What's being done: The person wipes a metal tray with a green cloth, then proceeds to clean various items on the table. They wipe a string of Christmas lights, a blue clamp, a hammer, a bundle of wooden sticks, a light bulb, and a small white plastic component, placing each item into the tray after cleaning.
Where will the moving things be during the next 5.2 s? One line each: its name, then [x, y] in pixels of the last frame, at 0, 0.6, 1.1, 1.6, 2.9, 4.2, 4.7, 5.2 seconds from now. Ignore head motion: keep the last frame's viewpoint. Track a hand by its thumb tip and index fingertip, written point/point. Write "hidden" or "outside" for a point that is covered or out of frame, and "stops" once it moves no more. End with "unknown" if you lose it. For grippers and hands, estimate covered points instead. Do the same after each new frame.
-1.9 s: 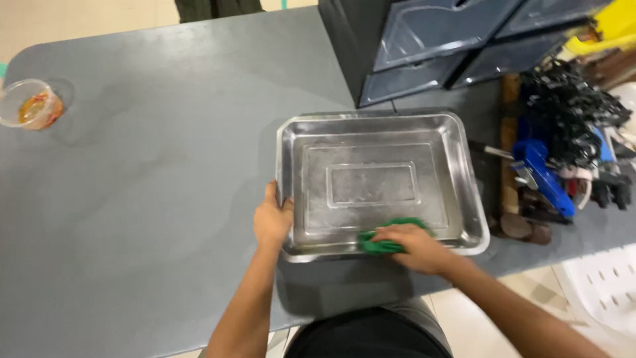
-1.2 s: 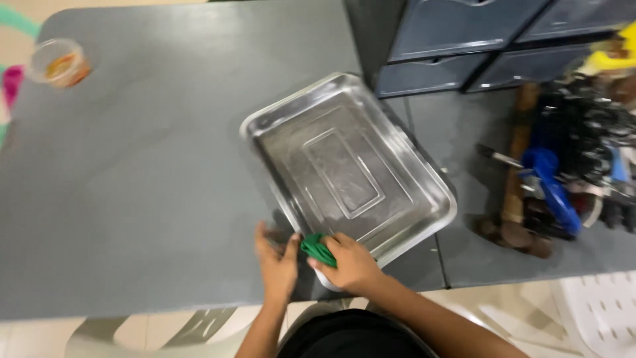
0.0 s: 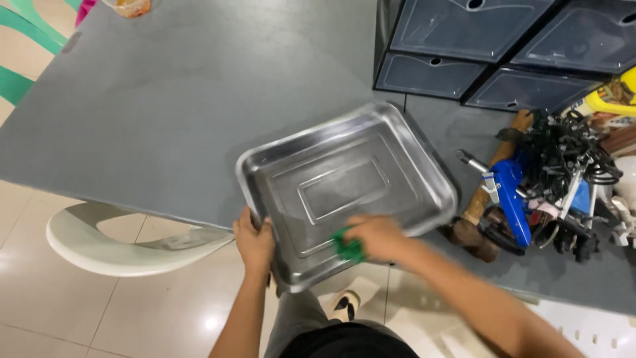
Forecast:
stainless steel tray: [344, 190] [337, 167] [336, 169] [340, 168] [324, 163] stops
green cloth: [348, 246] [377, 174] [377, 156] [290, 150] [356, 199] [365, 213] [345, 188] [363, 180]
left hand: [267, 218]/[252, 204] [254, 157]/[242, 147] [255, 148]/[248, 133] [260, 151]/[252, 135] [342, 184]/[354, 184] [342, 178]/[355, 180] [349, 154]/[350, 151] [328, 167]/[327, 157]
right hand: [363, 250]/[346, 241] [358, 178]/[364, 152] [357, 149]/[378, 134] [275, 165]/[273, 140] [373, 204]/[375, 183] [429, 188]/[391, 200] [341, 235]/[364, 170] [401, 163]/[404, 161]

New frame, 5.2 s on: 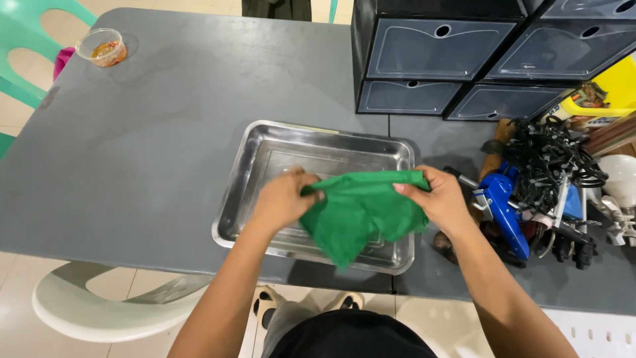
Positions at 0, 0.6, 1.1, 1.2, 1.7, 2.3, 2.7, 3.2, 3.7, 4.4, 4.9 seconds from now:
green cloth: [362, 211] [321, 209] [338, 214] [339, 215] [365, 155] [344, 175] [340, 187] [320, 202] [317, 209] [324, 211] [315, 211]
left hand: [324, 201]/[322, 191] [287, 206]/[280, 187] [308, 207]/[312, 201] [309, 205]/[312, 199] [311, 178]/[313, 158] [290, 195]/[304, 172] [299, 229]/[314, 213] [306, 204]/[305, 192] [284, 217]/[273, 197] [296, 203]/[291, 188] [282, 235]/[280, 230]
right hand: [397, 189]/[400, 186] [346, 228]/[353, 218] [359, 217]/[359, 204] [364, 207]/[358, 211] [378, 189]/[385, 160] [384, 222]/[385, 208] [344, 239]/[349, 214] [371, 213]/[386, 220] [346, 247]/[349, 240] [360, 219]/[363, 209] [347, 221]/[350, 218]

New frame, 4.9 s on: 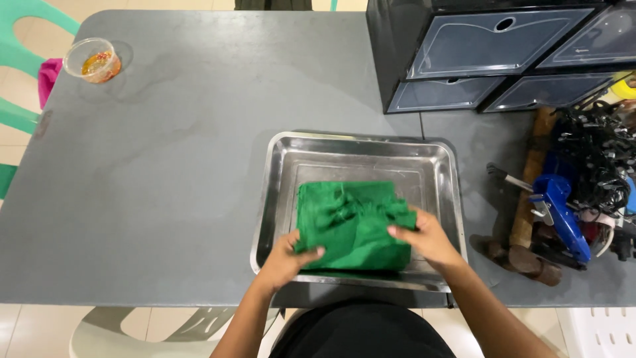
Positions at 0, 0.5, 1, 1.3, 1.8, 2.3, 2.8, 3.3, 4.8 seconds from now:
stainless steel tray: [360, 209] [360, 209] [360, 209] [360, 209] [360, 209] [361, 202] [357, 198] [374, 209] [377, 133]
green cloth: [354, 225] [349, 224] [382, 217] [356, 215] [353, 207] [317, 179] [352, 249] [453, 258] [441, 226]
left hand: [322, 254]/[317, 248] [315, 231]/[295, 202] [378, 255]/[378, 233] [325, 215]/[320, 213] [268, 219]/[245, 192] [273, 216]/[261, 204] [270, 211]/[257, 195] [292, 248]/[285, 227] [240, 220]/[257, 215]
right hand: [389, 232]/[391, 228] [382, 227]/[398, 209] [414, 217]/[416, 211] [365, 225]/[360, 206] [325, 244]/[327, 205] [309, 198]/[318, 168] [357, 286]/[347, 255] [481, 276]/[469, 266] [415, 253]/[426, 235]

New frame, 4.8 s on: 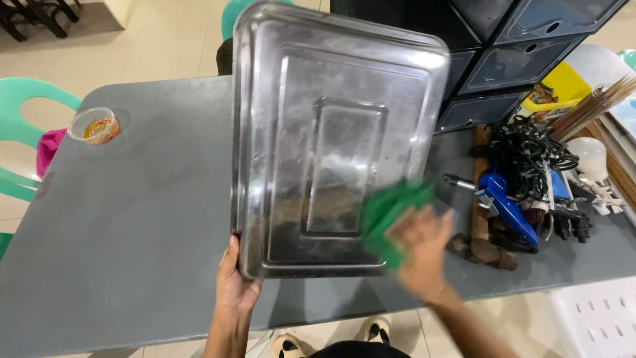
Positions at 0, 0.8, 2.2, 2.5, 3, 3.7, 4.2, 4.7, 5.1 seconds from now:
stainless steel tray: [338, 154] [380, 148] [345, 218] [348, 216] [342, 195] [328, 203] [336, 203] [349, 203] [347, 205]
green cloth: [395, 219] [312, 192] [292, 211] [387, 204] [355, 249] [380, 201] [363, 178] [286, 173] [292, 247]
left hand: [232, 240]/[246, 235] [250, 237]/[259, 241] [280, 298]/[284, 287] [278, 286]/[284, 275] [289, 264]/[295, 244] [345, 244]/[336, 222] [256, 213]/[244, 208] [269, 218]/[257, 205] [270, 217]/[258, 203]
right hand: [379, 245]/[383, 227] [326, 231]/[319, 206] [293, 240]/[286, 216] [378, 207]/[385, 193] [362, 266]/[361, 246] [396, 214]/[391, 196] [359, 203]/[355, 182] [276, 189]/[279, 173] [301, 261]/[293, 255]

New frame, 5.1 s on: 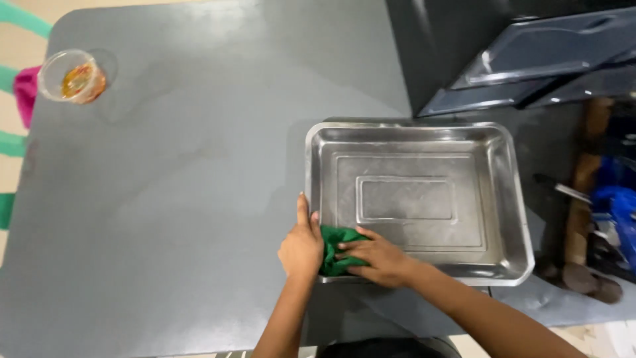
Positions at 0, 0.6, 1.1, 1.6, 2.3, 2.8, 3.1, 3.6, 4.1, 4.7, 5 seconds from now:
green cloth: [341, 250] [428, 149] [415, 231] [571, 274] outside outside outside outside outside outside outside
left hand: [316, 215]/[299, 195] [318, 214]/[300, 191] [330, 223]/[301, 191] [505, 290]/[521, 272] outside outside outside outside outside outside outside
right hand: [353, 269]/[341, 259] [420, 170]/[427, 155] [434, 235]/[420, 237] [616, 288]/[588, 266] outside outside outside outside outside outside outside

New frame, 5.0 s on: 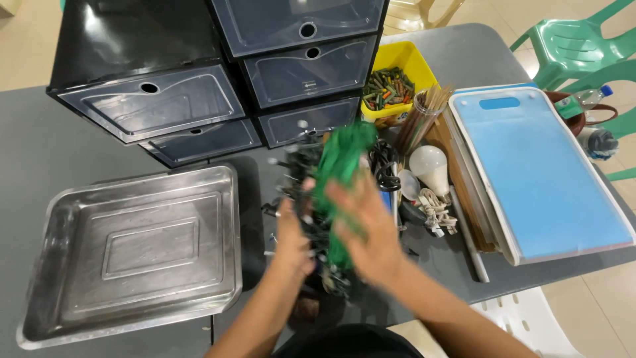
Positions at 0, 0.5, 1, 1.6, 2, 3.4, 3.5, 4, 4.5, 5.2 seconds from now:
stainless steel tray: [141, 252] [141, 252] [141, 252] [141, 252] [141, 252] [141, 252] [141, 252] [141, 252] [141, 252] [156, 246]
green cloth: [344, 179] [343, 248] [400, 255] [345, 186] [345, 223] [347, 246] [318, 248] [167, 249] [211, 277] [169, 290]
bundle of dark Christmas lights: [313, 204] [281, 190] [369, 204] [324, 197] [301, 200] [199, 218] [177, 228] [34, 248] [111, 252] [144, 241]
left hand: [304, 183]/[316, 178] [254, 162]/[292, 157] [352, 170]/[337, 159] [332, 208]/[328, 191] [283, 170]/[311, 166] [110, 200]/[161, 180] [99, 214]/[143, 197] outside/[14, 216] [112, 238]/[95, 215] [71, 263]/[70, 247]
right hand: [337, 226]/[326, 192] [360, 278]/[348, 261] [404, 221]/[378, 201] [345, 207]/[338, 168] [354, 253]/[344, 217] [371, 232]/[352, 203] [344, 231]/[327, 195] [169, 235]/[170, 227] [190, 264]/[209, 229] [144, 277]/[162, 254]

